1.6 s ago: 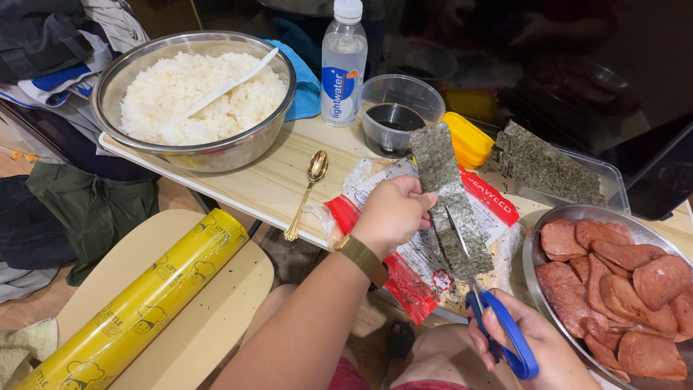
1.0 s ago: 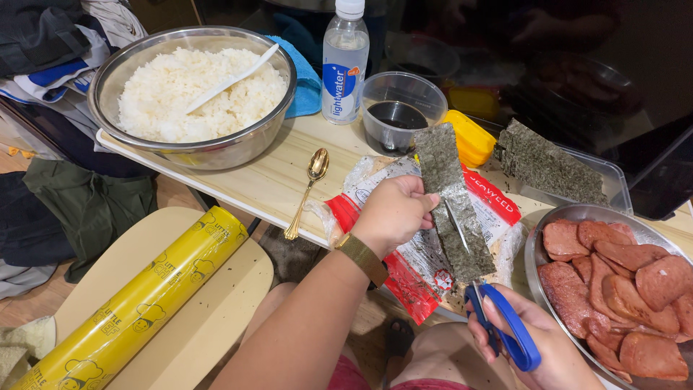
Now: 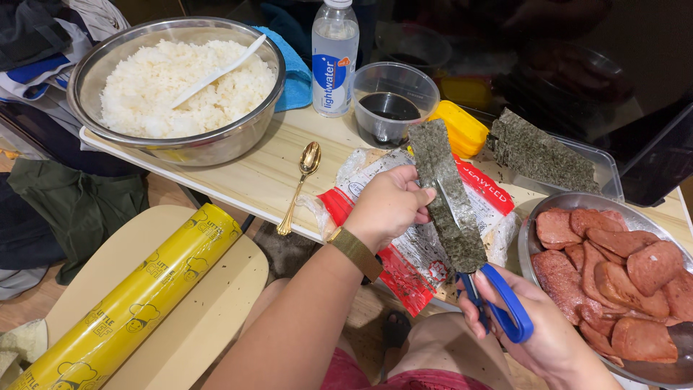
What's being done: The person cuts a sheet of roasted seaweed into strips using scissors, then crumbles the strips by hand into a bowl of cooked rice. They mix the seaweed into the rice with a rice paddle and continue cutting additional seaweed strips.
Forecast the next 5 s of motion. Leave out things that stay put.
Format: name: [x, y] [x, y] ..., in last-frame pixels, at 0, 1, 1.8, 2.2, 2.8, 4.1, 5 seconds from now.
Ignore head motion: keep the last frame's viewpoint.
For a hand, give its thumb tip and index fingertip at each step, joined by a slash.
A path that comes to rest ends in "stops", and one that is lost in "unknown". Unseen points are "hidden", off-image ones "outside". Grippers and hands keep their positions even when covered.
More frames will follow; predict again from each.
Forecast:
blue-handled scissors: [474, 276] [473, 255] [473, 252] [471, 249] [470, 246] [460, 225] [451, 211]
narrow seaweed strip: [437, 199] [436, 194] [434, 193] [437, 192] [432, 201] [427, 196] [419, 215]
wide seaweed strip: [450, 195] [448, 191] [447, 190] [448, 188] [445, 196] [439, 191] [436, 183]
left hand: [435, 191]/[437, 187] [434, 187]/[437, 179] [434, 185]/[434, 179] [435, 183]/[432, 173] [422, 170]/[420, 185] [417, 166]/[414, 179] [402, 166]/[401, 182]
right hand: [484, 276]/[463, 290] [489, 256]/[461, 271] [492, 251]/[459, 266] [485, 257]/[460, 260] [484, 253]/[457, 263] [472, 223]/[449, 238] [465, 209]/[454, 230]

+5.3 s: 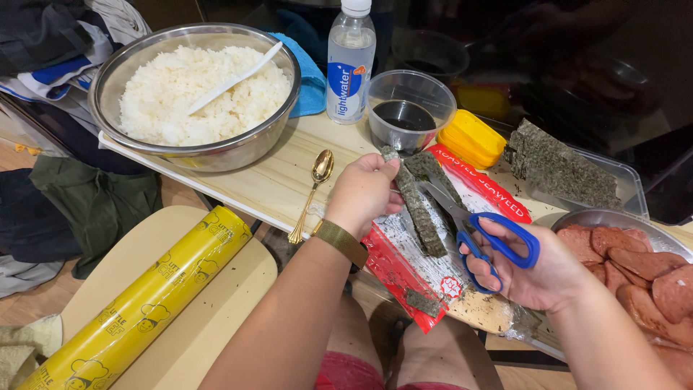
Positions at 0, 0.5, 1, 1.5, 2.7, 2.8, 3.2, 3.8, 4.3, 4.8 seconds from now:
blue-handled scissors: [466, 220] [477, 245] [642, 215] [573, 218] [464, 206] [464, 206] [464, 206] hidden hidden hidden
narrow seaweed strip: [415, 206] [412, 210] [489, 132] [427, 104] [326, 210] [319, 214] [280, 250] [169, 124] [148, 83] [133, 71]
left hand: [398, 160]/[394, 180] [397, 163]/[390, 182] [455, 80]/[453, 104] [390, 64]/[394, 85] [288, 178]/[292, 194] [279, 184]/[283, 201] [230, 221]/[236, 238] [103, 103]/[118, 122] [95, 56]/[111, 75] [75, 44]/[92, 67]
right hand: [488, 218]/[466, 248] [487, 240]/[479, 271] [662, 237]/[615, 256] [579, 235]/[579, 242] [430, 339]/[410, 300] [438, 342]/[418, 304] [451, 285]/[448, 283] [220, 87]/[232, 85] [225, 90]/[232, 90] [245, 90]/[238, 90]

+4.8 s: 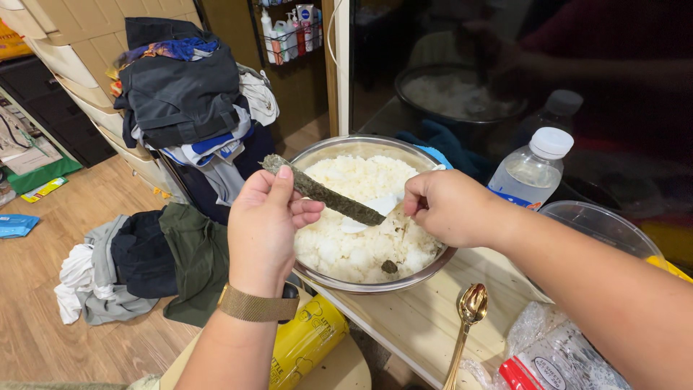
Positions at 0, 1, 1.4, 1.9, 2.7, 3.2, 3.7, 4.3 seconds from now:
narrow seaweed strip: [324, 193] [347, 168] [341, 165] [364, 165] hidden hidden hidden hidden
left hand: [284, 167]/[292, 188] [318, 140]/[322, 160] [320, 122]/[339, 131] [351, 145]/[364, 146] [346, 154]/[342, 155] [346, 172]/[350, 167] [341, 172]/[346, 156] [342, 175]/[342, 164]
right hand: [417, 217]/[409, 215] [366, 197]/[364, 207] [358, 174]/[365, 200] [360, 177]/[361, 189] [362, 161]/[370, 167] [379, 175]/[373, 173] [387, 174]/[365, 162] [370, 170]/[372, 173]

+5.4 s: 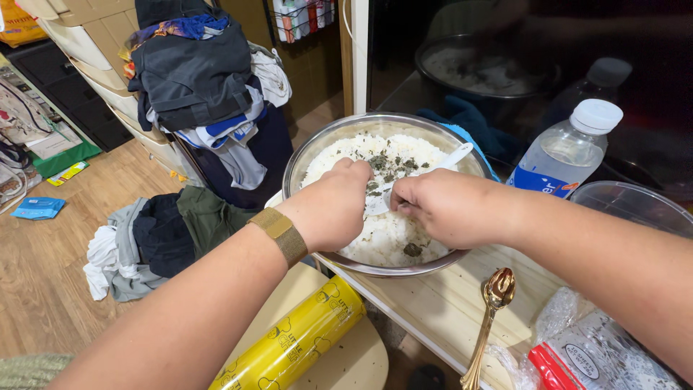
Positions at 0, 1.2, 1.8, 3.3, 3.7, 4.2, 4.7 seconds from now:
white plastic rice paddle: [412, 184] [412, 184] [412, 184] [404, 184] [415, 147] [445, 149] [419, 145]
left hand: [349, 208]/[362, 183] [364, 220]/[365, 216] [382, 196]/[366, 210] [376, 122]/[370, 149] [363, 116]/[359, 134] [376, 115]/[372, 135] [377, 102]/[373, 126]
right hand: [404, 211]/[398, 211] [412, 220]/[420, 224] [403, 201]/[419, 204] [450, 199]/[428, 172] [476, 161]/[459, 144] [484, 152]/[491, 155] [465, 166]/[462, 158]

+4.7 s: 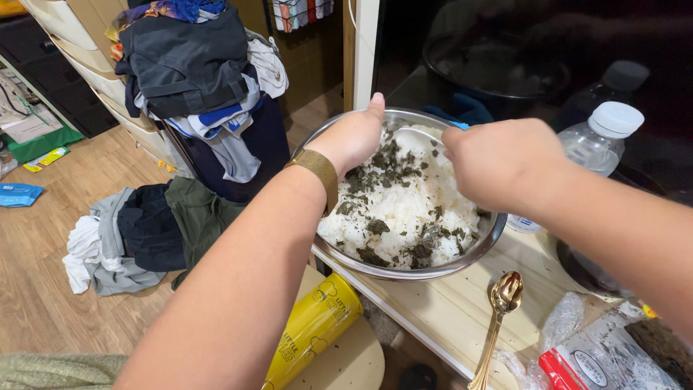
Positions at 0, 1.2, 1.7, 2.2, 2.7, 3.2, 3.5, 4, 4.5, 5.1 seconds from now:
white plastic rice paddle: [426, 141] [484, 142] [479, 161] [476, 176] [456, 161] [419, 137] [417, 144] [415, 178] [416, 115] [402, 125]
left hand: [379, 96]/[372, 121] [399, 140]/[377, 179] [395, 129]/[370, 132] [389, 107]/[370, 127] [385, 103]/[371, 120] [372, 145]/[350, 134] [370, 182]/[361, 178] [361, 204]/[353, 190] [334, 169]/[338, 161] [330, 170]/[330, 160]
right hand: [466, 165]/[463, 156] [536, 135]/[535, 145] [476, 192]/[495, 187] [492, 176]/[506, 188] [474, 169]/[485, 178] [486, 159]/[476, 147] [476, 162]/[475, 155] [455, 211]/[446, 204] [459, 111]/[443, 105] [392, 146]/[389, 150]

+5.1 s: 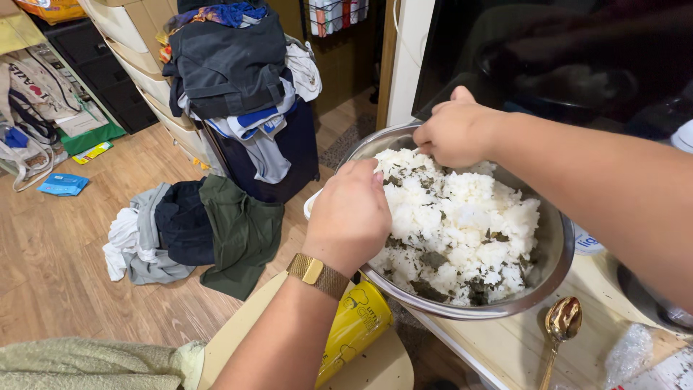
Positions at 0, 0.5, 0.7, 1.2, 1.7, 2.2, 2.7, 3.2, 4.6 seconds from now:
white plastic rice paddle: [452, 136] [439, 143] [445, 144] [490, 153] [482, 157] [474, 161] [466, 165] [474, 179] [414, 204]
left hand: [379, 178]/[378, 168] [388, 170]/[383, 177] [392, 164]/[385, 179] [407, 179]/[398, 179] [395, 170]/[394, 163] [396, 168]/[393, 161] [394, 166]/[390, 157] [396, 169]/[390, 173] [387, 158]/[385, 152]
right hand: [436, 156]/[432, 159] [458, 141]/[469, 146] [472, 141]/[479, 147] [560, 153]/[554, 146] [488, 209]/[485, 202] [480, 212]/[474, 211] [525, 153]/[536, 153] [528, 193]/[527, 193] [466, 216]/[462, 208]

